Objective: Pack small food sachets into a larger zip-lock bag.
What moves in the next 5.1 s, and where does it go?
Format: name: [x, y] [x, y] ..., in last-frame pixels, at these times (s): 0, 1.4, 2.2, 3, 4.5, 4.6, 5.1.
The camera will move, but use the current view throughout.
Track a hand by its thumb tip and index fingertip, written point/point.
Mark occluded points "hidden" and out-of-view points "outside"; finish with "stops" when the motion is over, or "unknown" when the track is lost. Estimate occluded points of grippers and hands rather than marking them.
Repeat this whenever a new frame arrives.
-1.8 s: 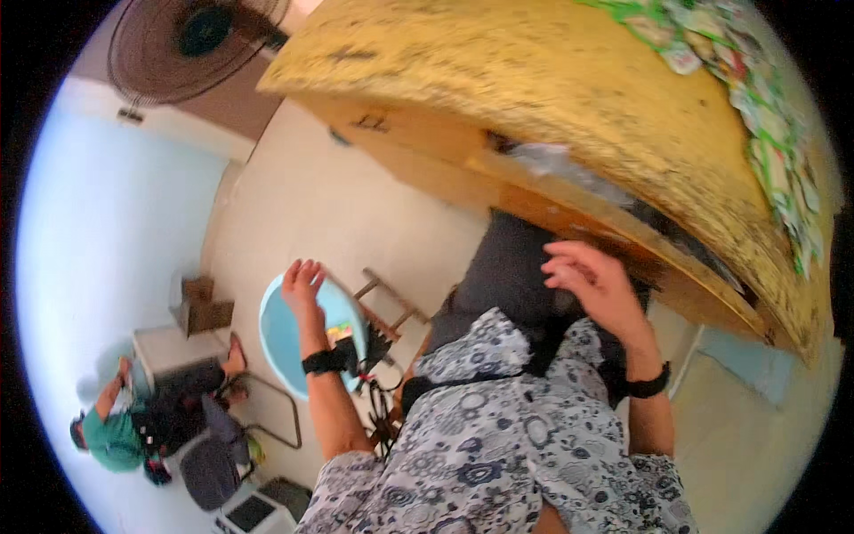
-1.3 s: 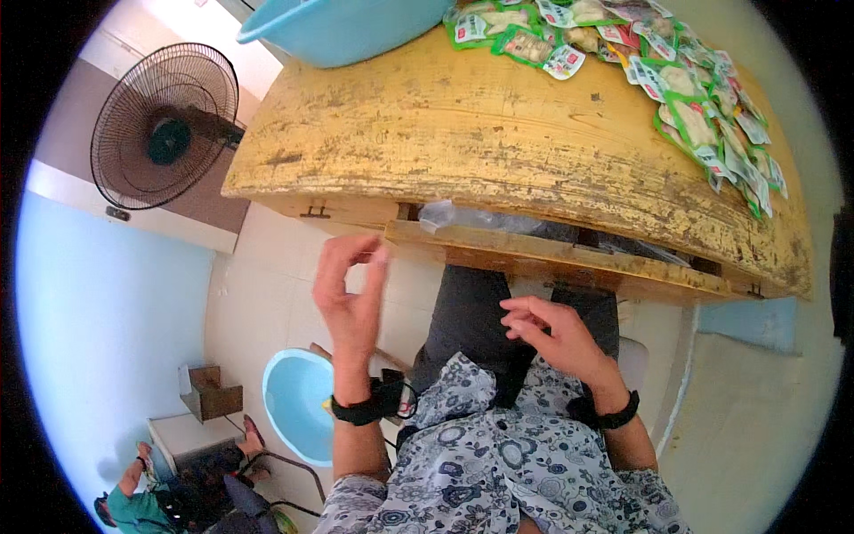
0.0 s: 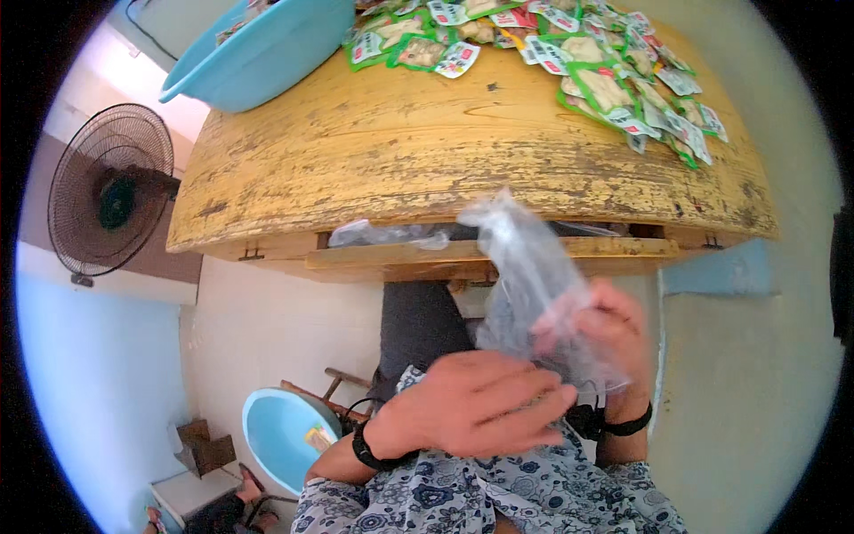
clear zip-lock bag: [540, 294] [488, 207] [381, 186] [346, 73] [496, 135] [493, 137] [514, 155]
green sachet with pale strips and red dot: [607, 96] [607, 96] [605, 96] [634, 22] [453, 160] [450, 163] [477, 147]
left hand: [553, 433]/[562, 387] [400, 196]/[380, 183] [286, 229]/[283, 190] [342, 146]/[275, 53] [601, 218]/[620, 122] [600, 218]/[621, 123] [464, 116]/[469, 62]
right hand: [574, 309]/[558, 316] [634, 200]/[622, 187] [610, 126]/[628, 79] [688, 64]/[697, 43] [551, 166]/[538, 138] [547, 170]/[537, 138] [497, 189]/[483, 149]

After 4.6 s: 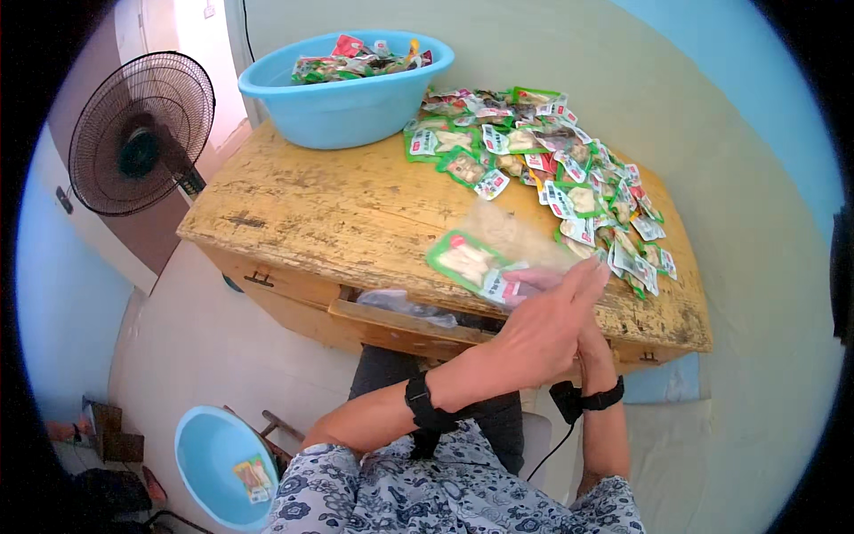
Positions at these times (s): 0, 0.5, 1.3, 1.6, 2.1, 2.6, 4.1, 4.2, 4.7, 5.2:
clear zip-lock bag: [510, 256] [518, 272] [505, 266] [503, 263] [509, 275] [521, 272] [510, 250] [510, 247] [515, 253] [514, 254]
green sachet with pale strips and red dot: [475, 267] [493, 260] [475, 259] [472, 257] [491, 268] hidden [493, 260] [486, 257] [478, 259] [477, 268]
green sachet with round beige pieces: [471, 172] [471, 172] [476, 165] [451, 157] [466, 248] [476, 259] [578, 291] [579, 291] [549, 276] [514, 244]
left hand: [570, 325]/[598, 266] [495, 236]/[511, 198] [446, 186]/[442, 176] [444, 161]/[444, 160] [451, 247]/[461, 242] [461, 263]/[470, 249] [563, 313]/[558, 302] [558, 295]/[549, 284] [565, 302]/[568, 294] [578, 309]/[581, 298]
right hand: [539, 287]/[536, 263] [498, 294]/[494, 261] [512, 298]/[503, 273] [512, 296]/[502, 272] [521, 301]/[511, 270] [577, 321]/[566, 300] [584, 296]/[576, 293] [584, 296]/[577, 292] [563, 284]/[558, 281] [540, 261]/[541, 250]

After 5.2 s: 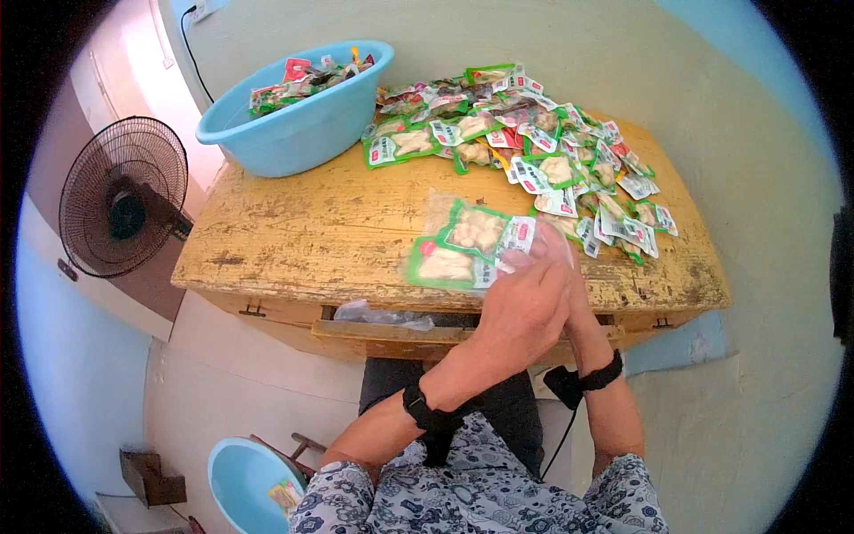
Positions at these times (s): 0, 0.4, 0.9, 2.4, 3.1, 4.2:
clear zip-lock bag: [487, 243] [480, 239] [461, 238] [451, 226] stops
green sachet with pale strips and red dot: [448, 266] [438, 250] [444, 253] [460, 250] stops
green sachet with round beige pieces: [486, 232] [473, 223] [450, 220] [435, 210] stops
left hand: [564, 291]/[564, 278] [493, 292]/[486, 264] [465, 294]/[464, 283] unknown
right hand: [520, 245]/[521, 232] [519, 244]/[525, 226] [500, 249]/[500, 217] [621, 238]/[632, 216] [625, 234]/[626, 216] [523, 171]/[529, 163]

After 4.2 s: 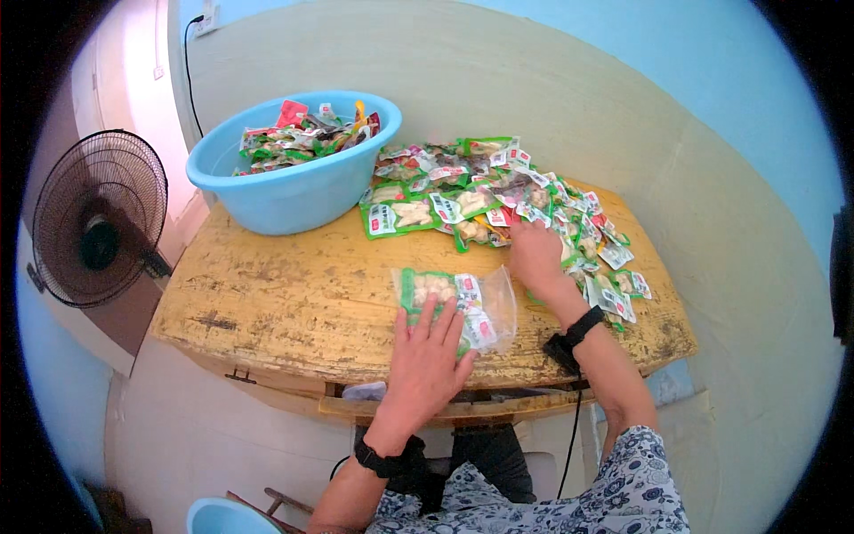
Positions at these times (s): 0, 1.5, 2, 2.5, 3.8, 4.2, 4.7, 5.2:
clear zip-lock bag: [456, 307] [456, 307] [456, 307] [462, 311] [489, 339] [482, 337] [499, 343] [505, 338]
green sachet with pale strips and red dot: [472, 332] [472, 332] [472, 332] [431, 343] [482, 370] [485, 367] [471, 363] [481, 357]
yellow sachet with brown food: [494, 228] [510, 386] [553, 314] [529, 325] [477, 319] [460, 311] [493, 317] [498, 312]
right hand: [512, 246]/[518, 238] [532, 384]/[527, 369] [561, 314]/[559, 302] [545, 323]/[538, 308] [521, 347]/[522, 324] [506, 337]/[499, 328] [550, 351]/[546, 341] [545, 361]/[545, 346]

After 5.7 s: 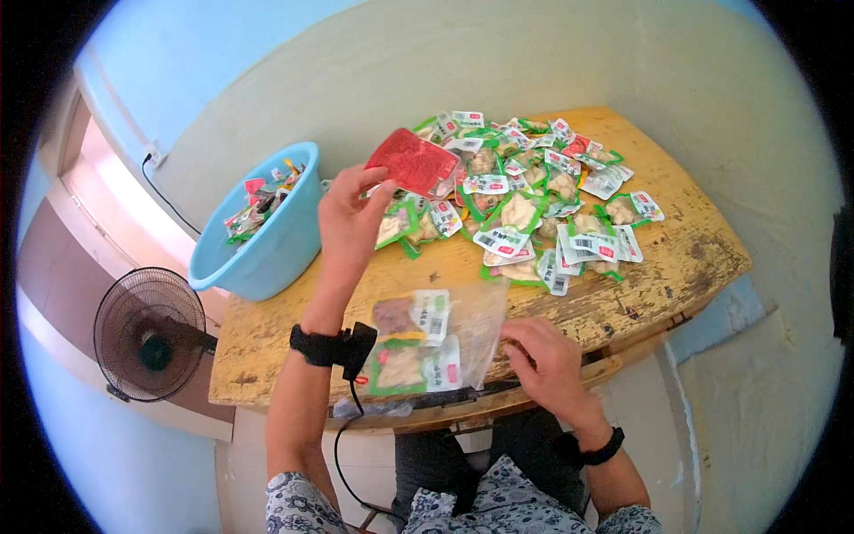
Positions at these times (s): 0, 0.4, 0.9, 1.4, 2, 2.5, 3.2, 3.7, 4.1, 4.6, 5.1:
clear zip-lock bag: [434, 340] [476, 361] [476, 361] [412, 347] [418, 351] [416, 350] [434, 358] [434, 352] [418, 336] [387, 360] [388, 356]
green sachet with pale strips and red dot: [412, 366] [408, 368] [403, 370] [392, 368] [386, 371] [376, 370] [370, 367] [373, 365] hidden hidden hidden
yellow sachet with brown food: [410, 318] [403, 321] [395, 324] [394, 323] [399, 323] [398, 325] [412, 320] [410, 318] [394, 318] [390, 348] [386, 377]
red and white sachet: [414, 164] [509, 284] [558, 311] [547, 348] [465, 346] [438, 358] [449, 369] [451, 364] [444, 354] [411, 393] [450, 385]
left hand: [394, 187]/[388, 174] [445, 344]/[450, 321] [498, 424]/[512, 406] [487, 376]/[464, 362] [491, 386]/[487, 379] [490, 388]/[483, 381] [444, 395]/[436, 354] [449, 390]/[437, 349] [444, 398]/[418, 344] [410, 381]/[346, 274] [403, 397]/[405, 364]
right hand: [512, 348]/[507, 332] [540, 367]/[542, 314] [583, 346]/[564, 328] [573, 364]/[569, 351] [496, 352]/[487, 340] [497, 355]/[491, 348] [515, 327]/[518, 317] [499, 324]/[501, 258] [469, 273]/[444, 203] [383, 306]/[322, 229] [520, 366]/[478, 278]

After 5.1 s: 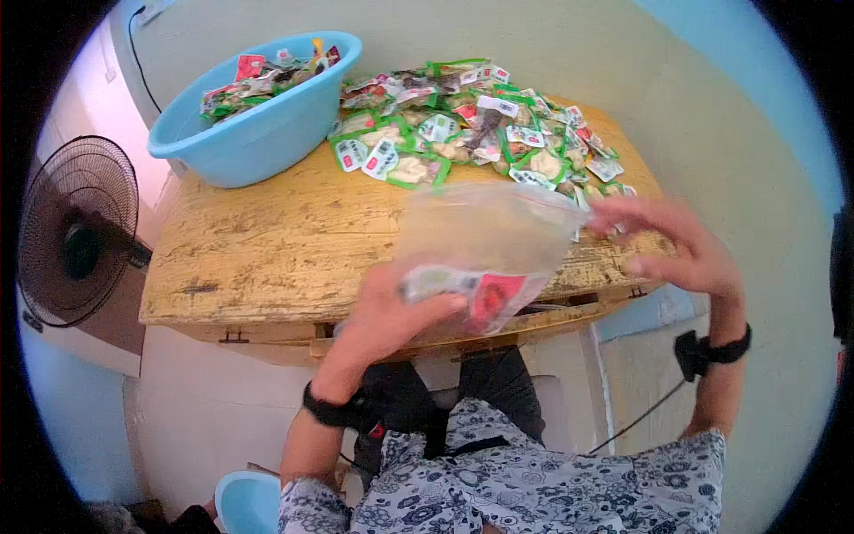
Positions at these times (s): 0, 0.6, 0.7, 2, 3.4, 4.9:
clear zip-lock bag: [483, 254] [360, 183] [365, 179] [401, 178] [431, 153] [414, 147]
yellow sachet with brown food: [438, 284] [372, 259] [376, 251] [381, 220] [425, 211] [405, 203]
red and white sachet: [502, 299] [430, 215] [433, 209] [441, 206] [469, 188] [451, 183]
left hand: [460, 307]/[456, 273] [388, 242]/[368, 210] [392, 229]/[372, 194] [407, 231]/[393, 206] [378, 90]/[365, 80] [328, 119]/[328, 128]
right hand: [630, 269]/[603, 197] [480, 197]/[448, 150] [464, 221]/[433, 168] [441, 215]/[429, 195] [477, 81]/[477, 86] [478, 76]/[477, 88]

